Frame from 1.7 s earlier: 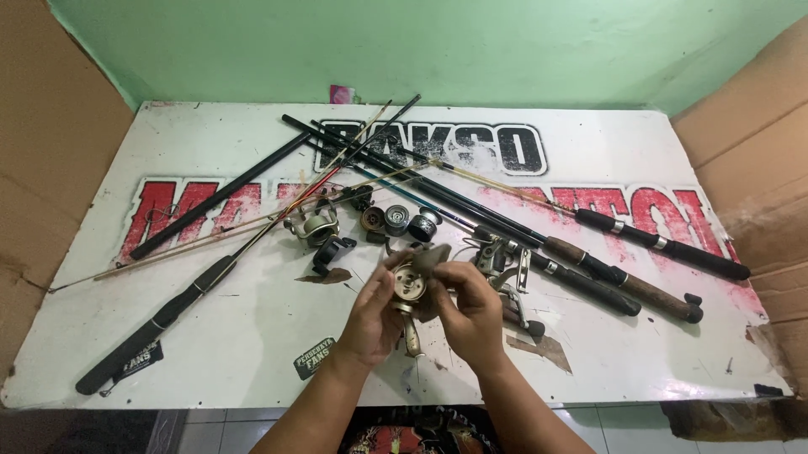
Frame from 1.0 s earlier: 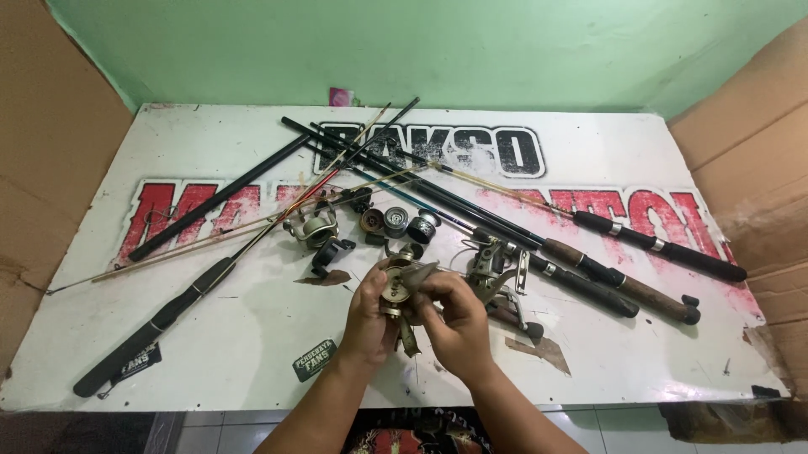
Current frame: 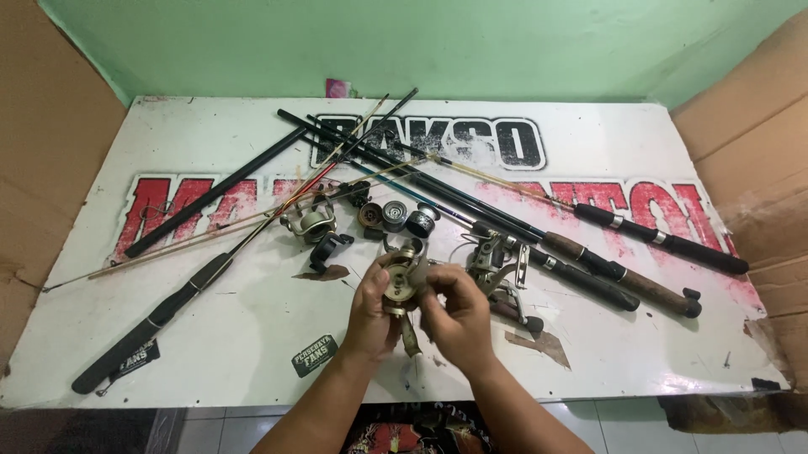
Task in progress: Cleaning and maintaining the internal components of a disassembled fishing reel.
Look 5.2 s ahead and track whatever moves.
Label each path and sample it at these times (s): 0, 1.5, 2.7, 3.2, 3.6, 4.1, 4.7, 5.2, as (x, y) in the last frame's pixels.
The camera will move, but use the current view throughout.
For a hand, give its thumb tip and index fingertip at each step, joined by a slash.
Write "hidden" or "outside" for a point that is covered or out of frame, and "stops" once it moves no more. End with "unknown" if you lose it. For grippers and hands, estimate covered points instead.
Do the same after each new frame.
gold fishing reel body: (400, 285) (395, 282) (401, 282) (389, 276) (395, 280) (395, 279) (395, 278) (387, 273)
gray-brown sandpaper scrap: (420, 275) (414, 280) (423, 277) (409, 264) (410, 267) (412, 260) (407, 258) (405, 261)
left hand: (381, 268)/(404, 251) (381, 268)/(401, 252) (409, 279)/(407, 253) (377, 266)/(381, 246) (385, 275)/(393, 257) (384, 271)/(389, 250) (381, 270)/(386, 250) (373, 260)/(381, 244)
right hand: (419, 288)/(421, 282) (413, 296)/(414, 293) (424, 291)/(423, 280) (423, 300)/(412, 273) (421, 307)/(409, 268) (420, 312)/(413, 269) (422, 306)/(413, 267) (416, 317)/(409, 273)

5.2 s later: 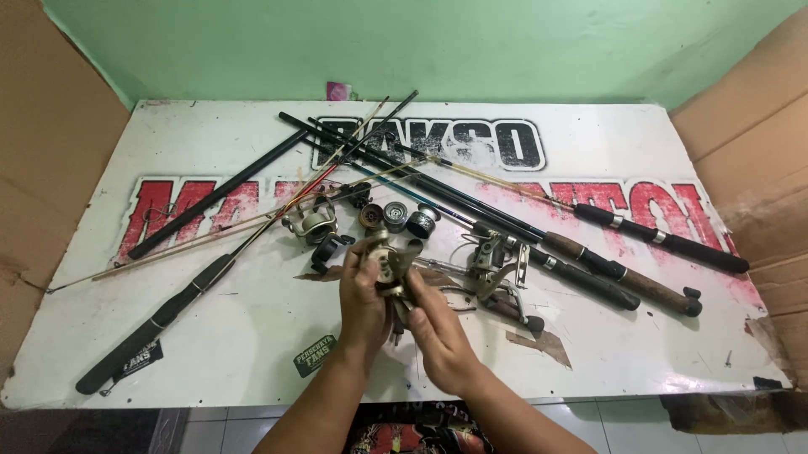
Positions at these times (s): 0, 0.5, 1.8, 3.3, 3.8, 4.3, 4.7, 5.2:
gold fishing reel body: (388, 272) (395, 271) (389, 269) (400, 277) (394, 267) (401, 271) (417, 278) (403, 268)
gray-brown sandpaper scrap: (405, 260) (407, 255) (408, 259) (408, 253) (411, 257) (422, 289) (439, 287) (422, 267)
left hand: (374, 259)/(382, 244) (381, 266)/(387, 245) (380, 261)/(382, 241) (390, 268)/(392, 252) (384, 259)/(385, 237) (386, 272)/(396, 244) (371, 269)/(409, 253) (384, 259)/(389, 238)
right hand: (417, 315)/(410, 272) (421, 301)/(416, 260) (416, 311)/(409, 267) (420, 299)/(415, 254) (406, 311)/(417, 261) (423, 286)/(424, 254) (439, 262)/(447, 242) (419, 284)/(424, 258)

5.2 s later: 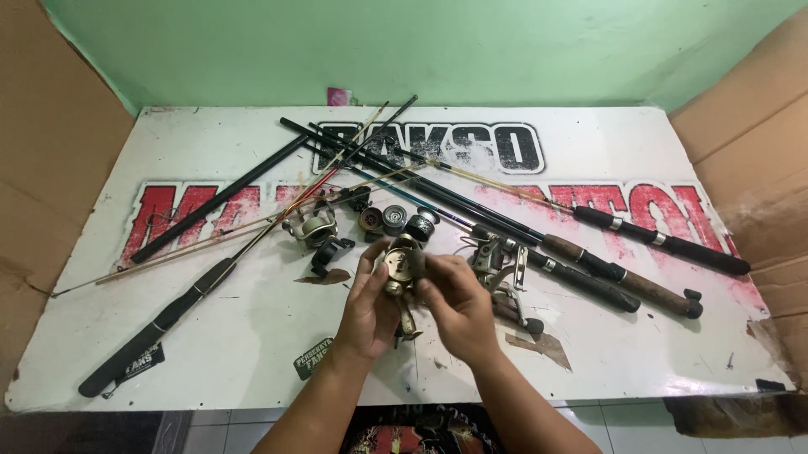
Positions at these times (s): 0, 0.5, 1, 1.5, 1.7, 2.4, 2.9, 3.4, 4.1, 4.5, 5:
gold fishing reel body: (400, 270) (400, 278) (388, 285) (379, 276) (387, 286) (389, 285) (375, 273) (398, 290) (393, 288) (393, 289) (385, 275)
gray-brown sandpaper scrap: (419, 269) (409, 258) (398, 266) (395, 273) (396, 267) (394, 264) (390, 270) (400, 263) (396, 261) (395, 262) (396, 270)
left hand: (382, 261)/(387, 240) (387, 271)/(385, 247) (377, 268)/(380, 249) (367, 263)/(367, 247) (377, 269)/(376, 251) (377, 268)/(378, 253) (363, 263)/(360, 246) (391, 277)/(386, 256) (382, 271)/(383, 254) (381, 271)/(382, 253) (377, 262)/(376, 248)
right hand: (416, 285)/(421, 260) (422, 282)/(413, 258) (414, 306)/(407, 263) (408, 321)/(401, 276) (407, 311)/(405, 260) (411, 306)/(405, 261) (401, 322)/(396, 279) (416, 295)/(406, 254) (416, 300)/(405, 256) (412, 303)/(404, 257) (410, 319)/(403, 269)

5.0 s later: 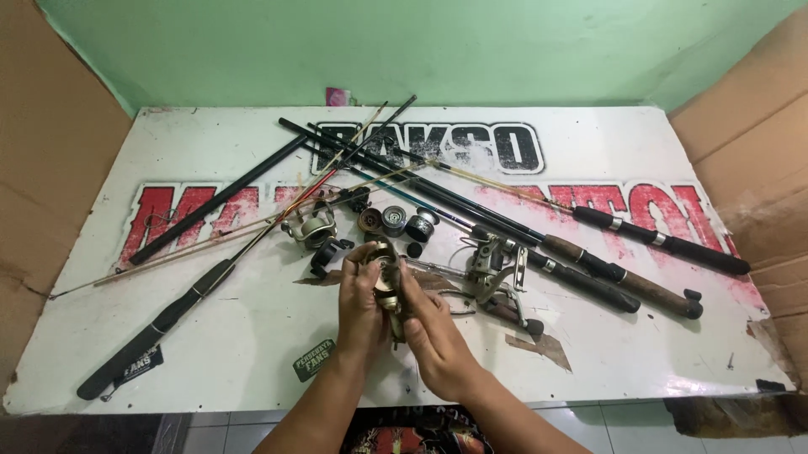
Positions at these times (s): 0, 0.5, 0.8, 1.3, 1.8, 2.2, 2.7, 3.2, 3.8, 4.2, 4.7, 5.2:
gold fishing reel body: (384, 277) (381, 276) (380, 280) (383, 287) (387, 288) (401, 287) (398, 295) (401, 274) (394, 278) stops
gray-brown sandpaper scrap: (395, 272) (395, 262) (389, 266) (393, 273) (399, 268) (404, 260) (417, 274) (425, 269) (415, 291) (413, 293) (412, 311) (416, 305)
left hand: (376, 264)/(375, 249) (370, 262)/(371, 247) (372, 264)/(374, 251) (371, 270)/(376, 255) (377, 268)/(381, 252) (389, 265)/(403, 257) (385, 260)/(403, 268) (353, 257)/(398, 255) (380, 261)/(416, 275) (380, 262)/(409, 269) (377, 262)/(406, 256) (378, 271)/(399, 259)
right hand: (410, 321)/(402, 271) (409, 329)/(398, 280) (409, 326)/(392, 280) (411, 321)/(403, 270) (415, 307)/(405, 259) (429, 278)/(410, 239) (421, 281)/(418, 257) (424, 278)/(423, 262) (413, 299)/(418, 275) (412, 299)/(418, 278) (412, 296)/(408, 283) (420, 290)/(418, 282)

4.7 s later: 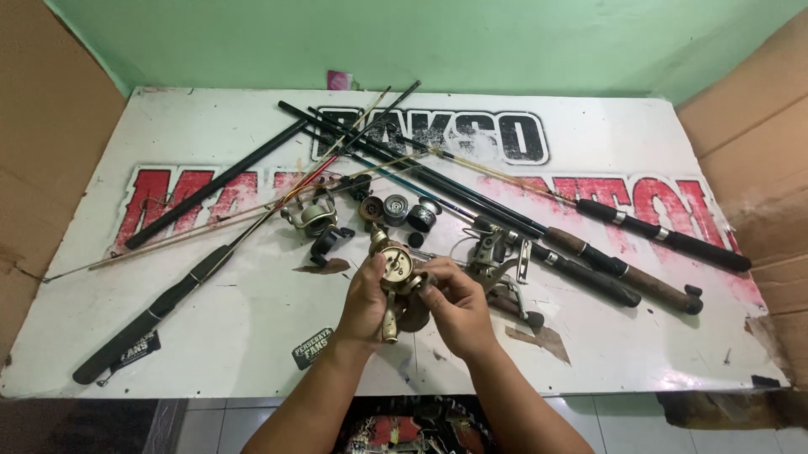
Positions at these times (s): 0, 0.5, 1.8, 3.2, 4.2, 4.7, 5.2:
gray-brown sandpaper scrap: (415, 303) (420, 296) (417, 274) (424, 292) (427, 290) (422, 286) (429, 287)
left hand: (381, 252)/(410, 246) (381, 261)/(403, 249) (379, 258)/(389, 243) (376, 275)/(398, 248) (377, 270)/(399, 248) (371, 269)/(397, 248) (373, 273)/(405, 245)
right hand: (416, 287)/(412, 274) (424, 281)/(423, 273) (430, 287)/(422, 245) (429, 283)/(432, 250) (435, 284)/(441, 279) stops

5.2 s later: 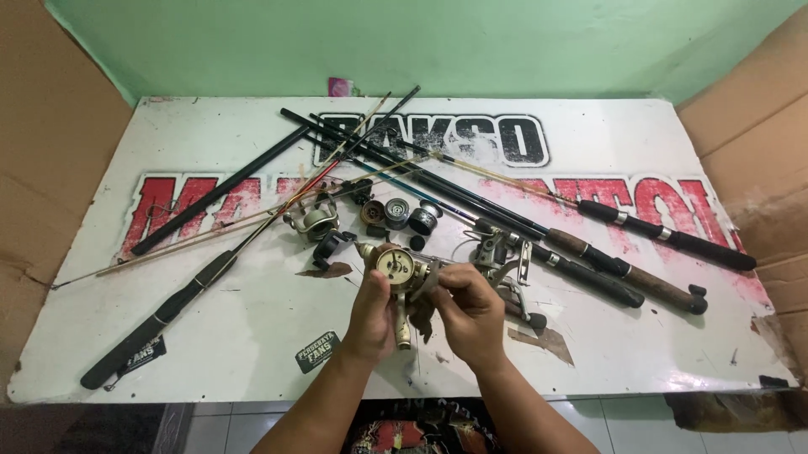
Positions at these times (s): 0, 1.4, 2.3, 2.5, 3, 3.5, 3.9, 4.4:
gold fishing reel body: (395, 271) (405, 285) (390, 280) (396, 288) (400, 292) (396, 282) (398, 280) (372, 250)
gray-brown sandpaper scrap: (425, 286) (425, 270) (412, 282) (434, 274) (419, 261) (418, 255) (418, 264) (442, 267)
left hand: (369, 273)/(402, 245) (387, 260)/(420, 259) (372, 251)/(396, 251) (381, 256)/(410, 261) (388, 259)/(417, 282) (376, 258)/(413, 266) (379, 259)/(402, 256) (355, 246)/(356, 241)
right hand: (429, 286)/(438, 283) (431, 277)/(428, 271) (409, 289)/(411, 283) (452, 262)/(452, 254) (422, 271)/(425, 262) (421, 270)/(422, 259) (425, 274)/(417, 270) (444, 270)/(443, 258)

